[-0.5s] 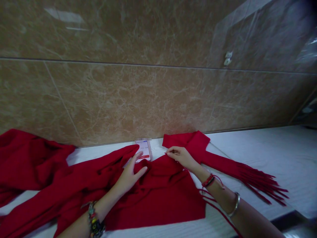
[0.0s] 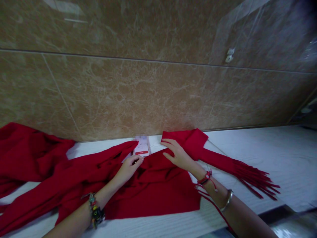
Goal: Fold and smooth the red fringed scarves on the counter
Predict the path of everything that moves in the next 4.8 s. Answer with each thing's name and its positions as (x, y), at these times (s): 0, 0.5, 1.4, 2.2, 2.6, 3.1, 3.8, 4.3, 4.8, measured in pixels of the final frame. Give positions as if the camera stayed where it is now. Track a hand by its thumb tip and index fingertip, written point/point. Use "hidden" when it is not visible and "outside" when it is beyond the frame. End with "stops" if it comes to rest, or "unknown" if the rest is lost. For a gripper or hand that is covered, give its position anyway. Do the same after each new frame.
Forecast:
left hand: (143, 159)/(144, 165) (142, 156)/(143, 161) (135, 154)/(134, 155) (142, 161)/(144, 159) (140, 158)/(140, 159) (146, 162)/(145, 163) stops
right hand: (165, 153)/(160, 144) (160, 155)/(158, 157) (165, 159)/(165, 157) (155, 165)/(151, 152) (161, 154)/(162, 157) (157, 159)/(156, 162) (159, 159)/(157, 154) (158, 159)/(157, 158) (161, 154)/(160, 156)

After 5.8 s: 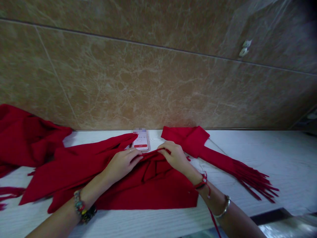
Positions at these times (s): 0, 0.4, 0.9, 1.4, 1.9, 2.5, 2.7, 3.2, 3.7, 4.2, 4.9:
left hand: (141, 156)/(142, 157) (139, 155)/(139, 156) (137, 154)/(138, 154) (138, 157)/(139, 159) (138, 155)/(140, 157) (134, 151)/(137, 151) (137, 154)/(139, 154) (138, 156)/(141, 155) (140, 156)/(142, 156) (140, 158)/(144, 156) (140, 156)/(139, 157)
right hand: (159, 149)/(157, 152) (152, 160)/(150, 145) (167, 142)/(167, 144) (148, 159)/(145, 155) (158, 149)/(156, 144) (165, 144)/(164, 145) (152, 158)/(149, 150) (162, 147)/(163, 151) (152, 159)/(150, 148) (160, 148)/(162, 153) (154, 157)/(151, 157)

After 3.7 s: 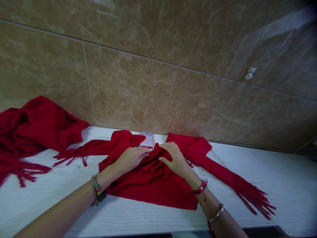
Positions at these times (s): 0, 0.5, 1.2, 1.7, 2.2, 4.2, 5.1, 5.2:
red fringed scarf: (148, 176) (150, 176) (149, 177) (151, 176) (150, 172) (151, 160) (149, 161) (148, 162)
left hand: (148, 154)/(149, 155) (150, 155)/(152, 155) (149, 154)/(147, 156) (147, 151)/(147, 151) (142, 145)/(141, 146) (139, 133)/(137, 137) (137, 145)/(137, 147) (138, 144)/(137, 146)
right hand: (159, 158)/(158, 148) (167, 150)/(168, 155) (161, 157)/(158, 156) (169, 148)/(169, 150) (175, 142)/(173, 145) (193, 151)/(187, 146) (167, 141)/(166, 146) (162, 146)/(162, 147)

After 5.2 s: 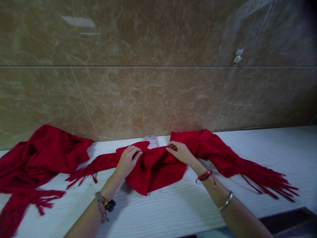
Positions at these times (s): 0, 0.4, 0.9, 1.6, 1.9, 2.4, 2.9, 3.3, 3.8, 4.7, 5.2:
red fringed scarf: (155, 167) (153, 172) (157, 171) (157, 173) (158, 175) (162, 173) (164, 164) (166, 177) (166, 169) (167, 168) (173, 180)
left hand: (141, 152)/(142, 154) (148, 158)/(149, 160) (149, 157)/(150, 160) (148, 156)/(150, 158) (150, 159)/(151, 161) (150, 160)/(151, 162) (144, 153)/(146, 154) (148, 163)/(150, 164) (144, 161)/(150, 156) (149, 161)/(149, 162) (150, 162)/(152, 162)
right hand: (166, 148)/(166, 149) (157, 162)/(154, 160) (164, 149)/(166, 154) (161, 154)/(158, 147) (158, 159)/(157, 159) (157, 162)/(153, 154) (173, 143)/(172, 147) (158, 159)/(154, 151) (168, 146)/(168, 150) (177, 139)/(176, 142) (156, 165)/(151, 156)

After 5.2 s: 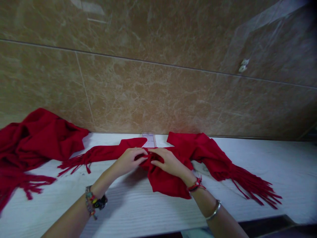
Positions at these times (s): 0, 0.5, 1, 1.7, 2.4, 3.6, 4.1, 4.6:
red fringed scarf: (167, 177) (163, 161) (159, 174) (164, 168) (163, 174) (165, 161) (162, 164) (157, 160)
left hand: (146, 157)/(148, 158) (138, 147)/(137, 150) (143, 153)/(144, 154) (139, 156)/(139, 155) (141, 155)/(143, 152) (105, 133)/(106, 131) (116, 154)/(119, 146) (86, 132)/(91, 129)
right hand: (152, 161)/(148, 152) (146, 191)/(137, 187) (153, 158)/(149, 147) (176, 138)/(176, 141) (159, 149)/(158, 152) (195, 133)/(192, 135) (182, 136)/(179, 138) (193, 134)/(191, 136)

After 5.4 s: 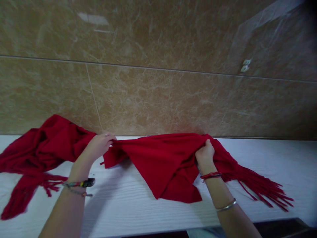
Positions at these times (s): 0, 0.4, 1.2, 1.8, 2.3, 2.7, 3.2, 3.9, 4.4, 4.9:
red fringed scarf: (163, 162) (159, 170) (161, 164) (154, 169) (157, 167) (156, 168) (158, 171) (156, 168) (152, 164) (154, 174)
left hand: (113, 146)/(118, 147) (122, 146)/(124, 144) (140, 140)/(138, 146) (144, 149)/(144, 151) (145, 148)/(144, 151) (149, 152)/(150, 154) (152, 156)/(155, 157) (145, 150)/(145, 154) (135, 145)/(134, 148) (146, 154)/(144, 157)
right hand: (205, 136)/(202, 139) (175, 142)/(174, 144) (178, 142)/(178, 139) (147, 152)/(145, 149) (170, 142)/(169, 144) (165, 150)/(161, 142) (162, 151)/(153, 151) (161, 150)/(158, 141) (159, 139)/(158, 142) (151, 159)/(147, 149)

